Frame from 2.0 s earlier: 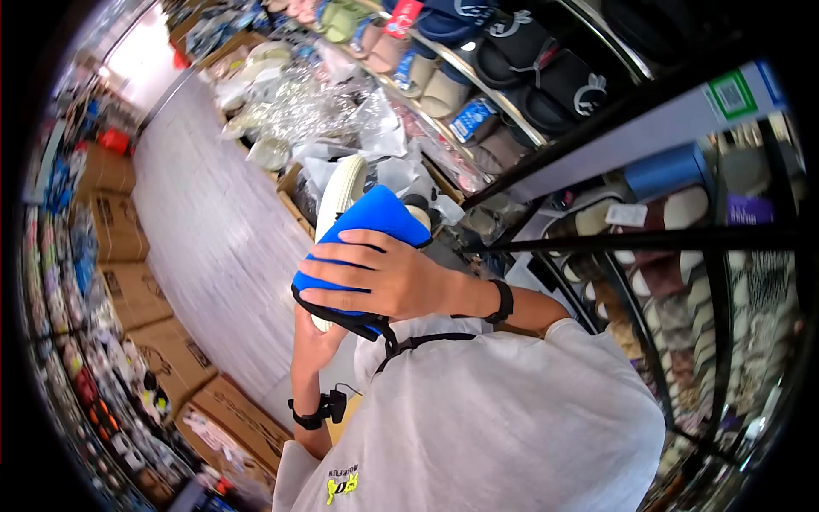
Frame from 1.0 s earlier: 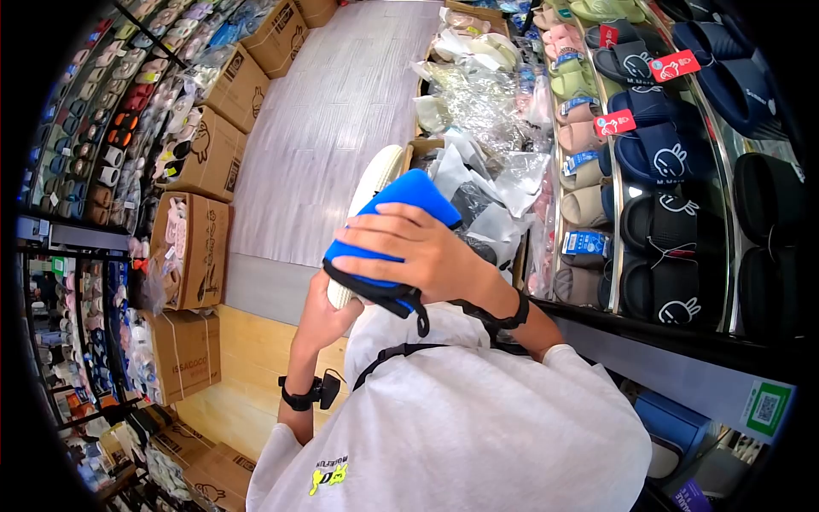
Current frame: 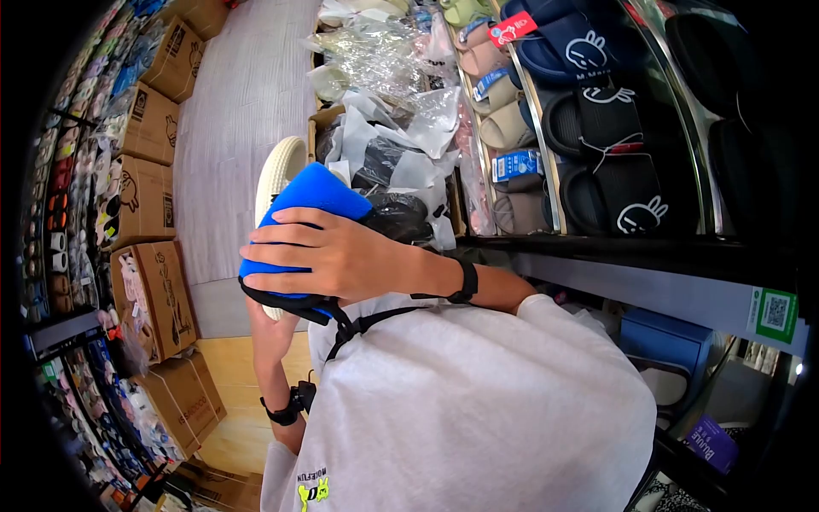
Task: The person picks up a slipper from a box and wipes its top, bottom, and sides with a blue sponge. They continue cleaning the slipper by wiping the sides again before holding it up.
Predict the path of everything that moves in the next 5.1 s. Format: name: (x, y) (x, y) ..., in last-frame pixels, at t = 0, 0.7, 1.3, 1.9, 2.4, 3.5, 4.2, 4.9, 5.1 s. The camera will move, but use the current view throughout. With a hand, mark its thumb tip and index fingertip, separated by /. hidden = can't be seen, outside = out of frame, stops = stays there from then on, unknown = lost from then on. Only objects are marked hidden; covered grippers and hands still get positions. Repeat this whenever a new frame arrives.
cream slipper: (270, 198) (287, 184) (298, 191) (320, 133) (372, 117) (460, 221) (393, 134) (313, 132) (285, 155)
blue sponge with black trim: (305, 238) (305, 221) (317, 232) (324, 162) (373, 154) (427, 274) (360, 181) (282, 190) (274, 215)
left hand: (302, 294)/(264, 256) (309, 275)/(278, 242) (318, 279)/(299, 245) (303, 271)/(300, 219) (310, 229)/(305, 192) (339, 239)/(419, 203) (313, 232)/(342, 174) (294, 267)/(286, 224) (281, 274)/(268, 232)
right hand: (297, 280)/(253, 280) (294, 258)/(251, 252) (306, 270)/(263, 254) (296, 207)/(259, 170) (320, 184)/(303, 141) (374, 261)/(373, 219) (310, 204)/(288, 159) (253, 227)/(216, 201) (256, 259)/(218, 247)

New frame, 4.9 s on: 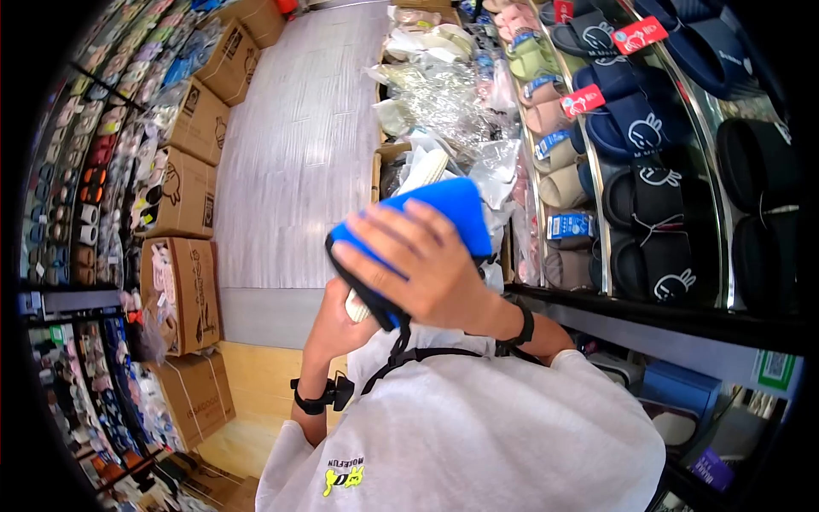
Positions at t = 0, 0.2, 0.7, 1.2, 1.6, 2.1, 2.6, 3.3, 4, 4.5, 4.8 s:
cream slipper: (417, 183) (387, 200) (405, 213) (419, 207) (403, 222) (404, 223) (395, 245) (378, 281) (386, 279) (378, 277) (373, 275)
blue sponge with black trim: (409, 243) (393, 262) (415, 278) (437, 267) (418, 276) (429, 276) (439, 280) (413, 322) (416, 324) (409, 326) (403, 327)
left hand: (385, 304)/(382, 265) (370, 309)/(362, 268) (402, 318)/(381, 260) (397, 314)/(400, 277) (400, 313)/(387, 267) (410, 317)/(391, 274) (385, 334)/(381, 262) (387, 342)/(361, 283) (398, 339)/(370, 281) (391, 339)/(363, 285) (392, 345)/(363, 295)
right hand: (373, 270)/(344, 242) (366, 298)/(333, 282) (389, 313)/(354, 300) (404, 300)/(378, 271) (395, 304)/(361, 288) (412, 307)/(377, 293) (411, 327)/(392, 292) (400, 363)/(372, 354) (403, 358)/(374, 361) (401, 356)/(368, 357) (394, 357)/(359, 353)

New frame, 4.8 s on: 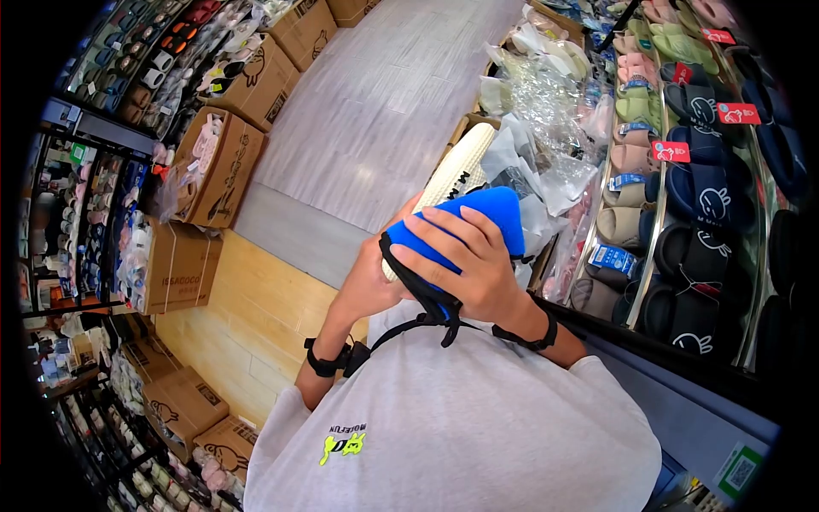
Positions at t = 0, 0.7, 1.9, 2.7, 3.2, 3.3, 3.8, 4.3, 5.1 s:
cream slipper: (440, 189) (441, 193) (447, 211) (447, 190) (435, 191) (435, 191) (425, 192) (416, 202) (414, 209)
blue sponge with black trim: (453, 243) (461, 242) (475, 218) (465, 232) (444, 248) (445, 248) (453, 228) (442, 245) (440, 254)
left hand: (422, 268)/(421, 204) (414, 270)/(424, 203) (414, 271)/(430, 226) (413, 271)/(424, 202) (417, 259)/(418, 191) (418, 259)/(418, 191) (399, 270)/(406, 200) (400, 270)/(398, 203) (388, 284)/(398, 210)
right hand: (425, 273)/(397, 246) (421, 281)/(407, 242) (434, 241)/(420, 197) (426, 278)/(414, 238) (410, 296)/(391, 262) (411, 297)/(390, 266) (420, 274)/(407, 229) (406, 295)/(390, 253) (403, 296)/(391, 256)

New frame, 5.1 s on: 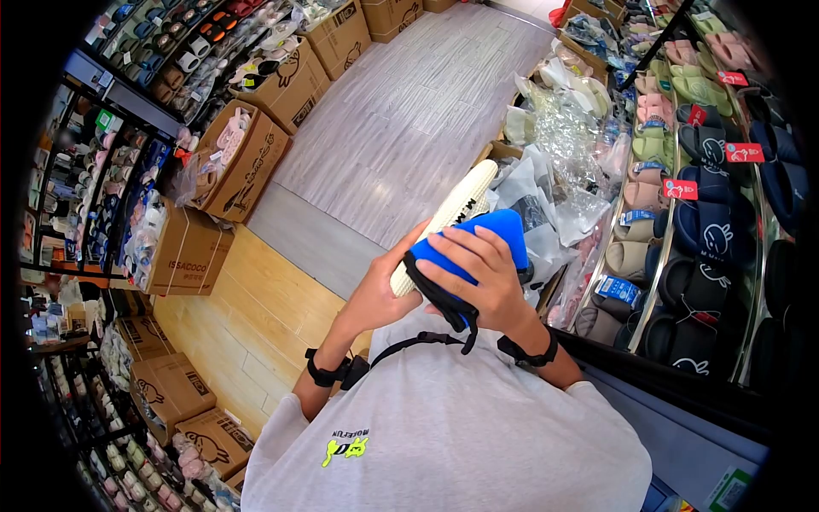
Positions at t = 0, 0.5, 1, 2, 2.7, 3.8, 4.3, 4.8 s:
cream slipper: (444, 220) (433, 229) (445, 217) (456, 211) (453, 225) (467, 205) (483, 210) (473, 213)
blue sponge with black trim: (467, 261) (484, 244) (480, 245) (483, 249) (481, 263) (487, 249) (487, 257) (481, 260)
left hand: (411, 288)/(429, 219) (408, 295)/(428, 225) (405, 297)/(427, 231) (413, 301)/(430, 236) (413, 297)/(432, 231) (432, 289)/(442, 229) (442, 287)/(453, 247) (432, 288)/(452, 230)
right hand: (427, 298)/(423, 257) (442, 279)/(449, 228) (434, 279)/(436, 238) (441, 282)/(444, 240) (440, 303)/(435, 269) (451, 274)/(442, 237) (445, 275)/(440, 239) (444, 294)/(432, 262)

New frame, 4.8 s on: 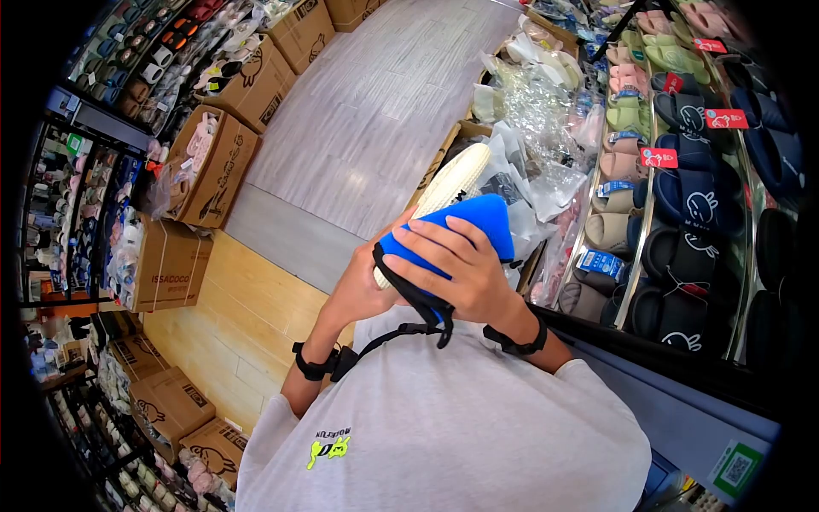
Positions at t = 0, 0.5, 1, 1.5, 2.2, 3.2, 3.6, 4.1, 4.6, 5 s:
cream slipper: (436, 197) (418, 207) (411, 207) (406, 202) (402, 211) (391, 216) (389, 214) (383, 220) (379, 219) (376, 223)
blue sponge with black trim: (445, 247) (441, 250) (438, 249) (439, 244) (434, 253) (418, 261) (415, 258) (411, 261) (410, 262) (411, 255)
left hand: (401, 279)/(416, 217) (395, 274)/(401, 205) (384, 279)/(388, 211) (380, 283)/(383, 216) (377, 287)/(378, 224) (371, 291)/(368, 229) (368, 294)/(364, 227) (362, 300)/(367, 232) stops
right hand: (411, 285)/(393, 254) (406, 293)/(390, 263) (402, 285)/(388, 253) (401, 280)/(391, 243) (398, 283)/(390, 246) (384, 299)/(371, 262) (384, 295)/(368, 259) (382, 297)/(366, 262) (378, 294)/(363, 257) (384, 289)/(366, 250)

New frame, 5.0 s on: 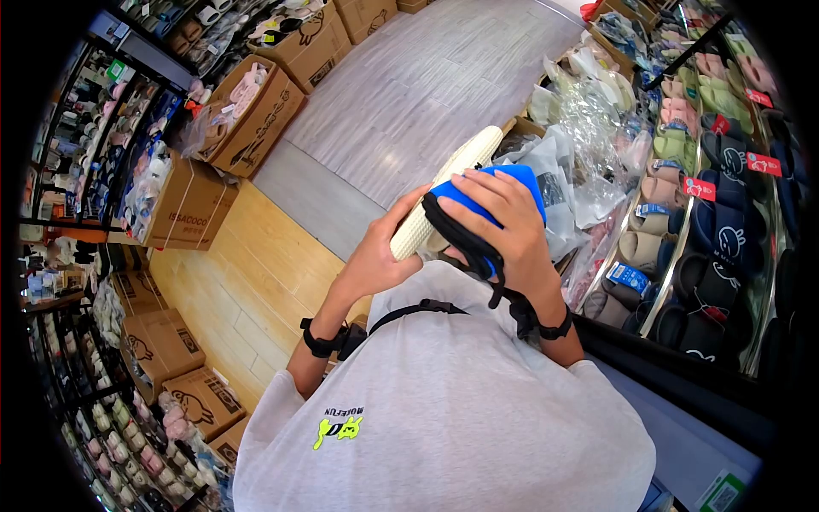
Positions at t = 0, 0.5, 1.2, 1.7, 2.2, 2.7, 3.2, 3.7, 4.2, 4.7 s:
cream slipper: (445, 180) (454, 180) (462, 180) (463, 178) (460, 176) (459, 176) (460, 177) (457, 175) (462, 174) (460, 169)
blue sponge with black trim: (486, 212) (490, 217) (484, 223) (485, 222) (492, 218) (486, 219) (490, 217) (503, 209) (498, 215) (502, 207)
left hand: (412, 250)/(431, 182) (415, 252)/(439, 185) (435, 243)/(446, 178) (433, 242)/(448, 174) (421, 247)/(444, 178) (424, 242)/(443, 174) (424, 244)/(442, 175) (425, 243)/(446, 177) (427, 237)/(447, 173) (426, 235)/(448, 171)
right hand: (448, 244)/(445, 197) (450, 248)/(447, 205) (445, 259)/(431, 222) (443, 260)/(435, 223) (448, 256)/(446, 213) (446, 256)/(438, 216) (449, 253)/(443, 212) (463, 240)/(462, 196) (455, 249)/(456, 205) (464, 242)/(465, 199)

